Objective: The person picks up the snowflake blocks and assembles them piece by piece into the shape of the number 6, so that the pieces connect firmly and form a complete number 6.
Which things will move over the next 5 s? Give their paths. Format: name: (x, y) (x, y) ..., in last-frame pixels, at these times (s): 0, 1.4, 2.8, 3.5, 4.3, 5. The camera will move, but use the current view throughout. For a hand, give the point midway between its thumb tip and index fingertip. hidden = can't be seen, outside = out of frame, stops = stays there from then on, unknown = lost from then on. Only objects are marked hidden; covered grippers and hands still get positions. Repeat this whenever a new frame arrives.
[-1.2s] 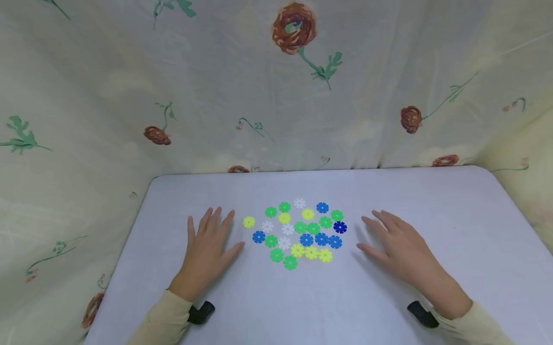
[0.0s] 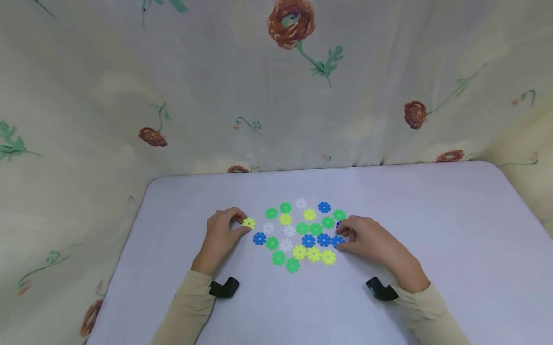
yellow snowflake block: (249, 223) (272, 231) (285, 241) (283, 242) (285, 237) (281, 235)
blue snowflake block: (338, 241) (332, 228) (297, 240) (293, 243) (294, 237) (293, 233)
left hand: (255, 221) (277, 227) (292, 234) (290, 235) (292, 233) (288, 230)
right hand: (338, 238) (333, 228) (305, 239) (302, 242) (301, 236) (321, 236)

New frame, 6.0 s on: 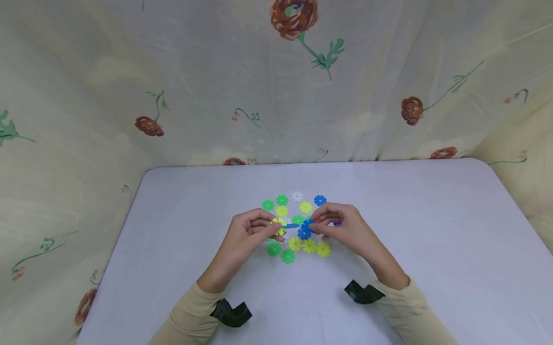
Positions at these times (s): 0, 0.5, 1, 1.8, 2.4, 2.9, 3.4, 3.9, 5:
yellow snowflake block: (278, 226) (280, 227) (280, 230) (274, 224) (277, 216) (271, 212) (265, 207) stops
blue snowflake block: (291, 226) (292, 227) (292, 230) (285, 229) (286, 224) (280, 222) (274, 216) stops
blue snowflake block: (308, 225) (307, 225) (305, 229) (297, 231) (295, 231) (290, 230) (284, 225) stops
yellow snowflake block: (323, 249) (323, 249) (323, 249) (323, 249) (323, 249) (323, 249) (323, 249) (325, 248) (298, 225)
right hand: (314, 222) (313, 220) (310, 225) (305, 230) (302, 230) (302, 235) (323, 244) (326, 246) (307, 225)

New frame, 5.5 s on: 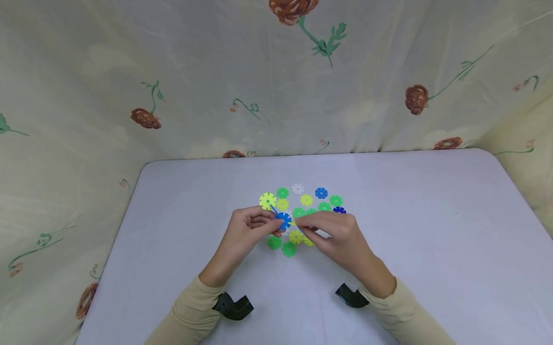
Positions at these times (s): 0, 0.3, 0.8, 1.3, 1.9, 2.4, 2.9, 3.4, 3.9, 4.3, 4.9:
yellow snowflake block: (268, 201) (268, 202) (276, 194) (272, 188) (269, 189) (264, 188) (266, 191) (262, 194) (261, 195) stops
blue snowflake block: (275, 210) (274, 212) (279, 204) (275, 199) (272, 199) (269, 198) (271, 200) (269, 204) stops
blue snowflake block: (283, 220) (283, 222) (282, 217) (277, 211) stops
yellow snowflake block: (308, 241) (308, 241) (308, 241) (308, 241) (312, 237) (304, 219) (304, 217) (302, 218) (299, 220) stops
right hand: (303, 225) (300, 225) (299, 225) (309, 229) (313, 237) (308, 218) (308, 215) (308, 216) (305, 218) stops

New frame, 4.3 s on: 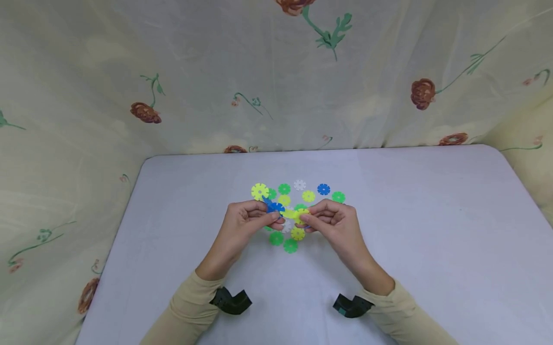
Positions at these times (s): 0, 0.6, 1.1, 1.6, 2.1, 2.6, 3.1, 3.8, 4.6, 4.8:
yellow snowflake block: (260, 192) (260, 194) (264, 189) (288, 182) (290, 181) (280, 174) (280, 173) stops
blue snowflake block: (267, 201) (267, 203) (267, 199) (285, 194) (285, 192) (276, 185) (276, 183) stops
blue snowflake block: (276, 208) (276, 209) (272, 211) (280, 206) (278, 202) (271, 196) stops
yellow snowflake block: (289, 215) (289, 215) (283, 220) (283, 217) (282, 214) (277, 208) (276, 208) (272, 203) stops
yellow snowflake block: (301, 216) (299, 217) (293, 224) (288, 227) (288, 224) (284, 217) (283, 217) stops
green snowflake block: (290, 245) (290, 245) (290, 245) (290, 245) (290, 245) (290, 245) (290, 245) (295, 216) stops
right hand: (307, 214) (306, 216) (300, 221) (298, 223) (298, 221) (302, 230) (295, 242) (302, 217) stops

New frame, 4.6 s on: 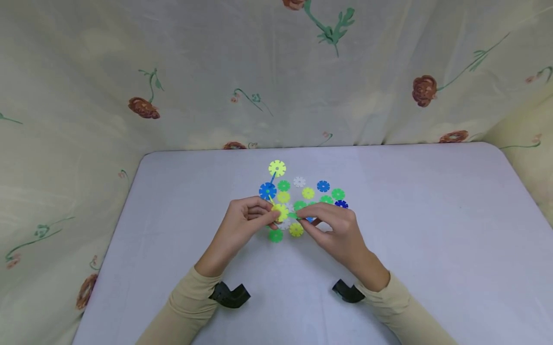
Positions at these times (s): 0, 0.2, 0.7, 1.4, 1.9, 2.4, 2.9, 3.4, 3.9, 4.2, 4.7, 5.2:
yellow snowflake block: (277, 169) (277, 168) (279, 170) (282, 168) (284, 161) (284, 161) (280, 162) (277, 162) (273, 169) (268, 173) (289, 169) (289, 162)
blue snowflake block: (273, 178) (273, 178) (275, 180) (277, 178) (278, 169) (278, 170) (274, 172) (272, 172) (269, 180) (266, 185) (282, 178) (281, 170)
blue snowflake block: (268, 192) (268, 191) (270, 193) (271, 191) (270, 181) (270, 182) (268, 184) (266, 185) (266, 193) (264, 197) (273, 189) (271, 180)
yellow snowflake block: (273, 202) (273, 202) (275, 204) (275, 202) (273, 192) (273, 192) (272, 195) (271, 195) (271, 202) (271, 207) (276, 199) (272, 191)
yellow snowflake block: (281, 213) (281, 213) (282, 214) (282, 213) (276, 204) (277, 204) (277, 205) (276, 206) (277, 210) (279, 213) (279, 209) (274, 203)
blue snowflake block: (308, 219) (308, 219) (308, 219) (308, 219) (308, 219) (308, 219) (307, 221) (304, 212) (303, 216) (304, 218) (299, 219) (294, 216)

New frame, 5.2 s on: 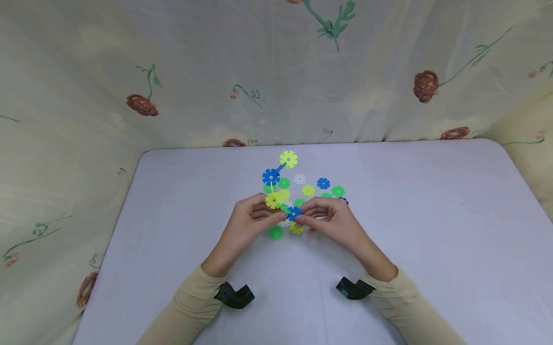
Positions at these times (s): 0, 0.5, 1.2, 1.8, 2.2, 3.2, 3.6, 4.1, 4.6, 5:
yellow snowflake block: (289, 159) (287, 157) (285, 156) (282, 154) (284, 154) (292, 157) (291, 156) (278, 148) (283, 150) (284, 151)
blue snowflake block: (281, 168) (278, 164) (277, 163) (274, 161) (275, 161) (282, 162) (281, 161) (270, 153) (275, 156) (276, 157)
blue snowflake block: (271, 177) (268, 174) (267, 172) (265, 170) (266, 168) (272, 170) (271, 169) (259, 161) (264, 164) (265, 165)
yellow snowflake block: (272, 189) (268, 185) (267, 183) (265, 181) (266, 180) (270, 181) (269, 180) (259, 173) (264, 175) (265, 176)
yellow snowflake block: (274, 200) (269, 197) (269, 196) (266, 194) (267, 192) (270, 193) (269, 193) (259, 186) (264, 188) (265, 189)
green snowflake block: (284, 208) (280, 206) (279, 205) (277, 203) (276, 203) (279, 204) (278, 203) (269, 196) (272, 198) (274, 199)
blue snowflake block: (294, 214) (289, 212) (289, 211) (286, 209) (285, 208) (287, 212) (287, 211) (278, 203) (281, 206) (282, 207)
yellow snowflake block: (296, 228) (296, 228) (296, 227) (297, 218) (302, 209) (298, 214) (299, 214) (304, 212) (306, 227) (306, 227)
right hand: (303, 214) (298, 220) (300, 224) (303, 216) (308, 210) (305, 214) (305, 213) (309, 212) (312, 210) (315, 205)

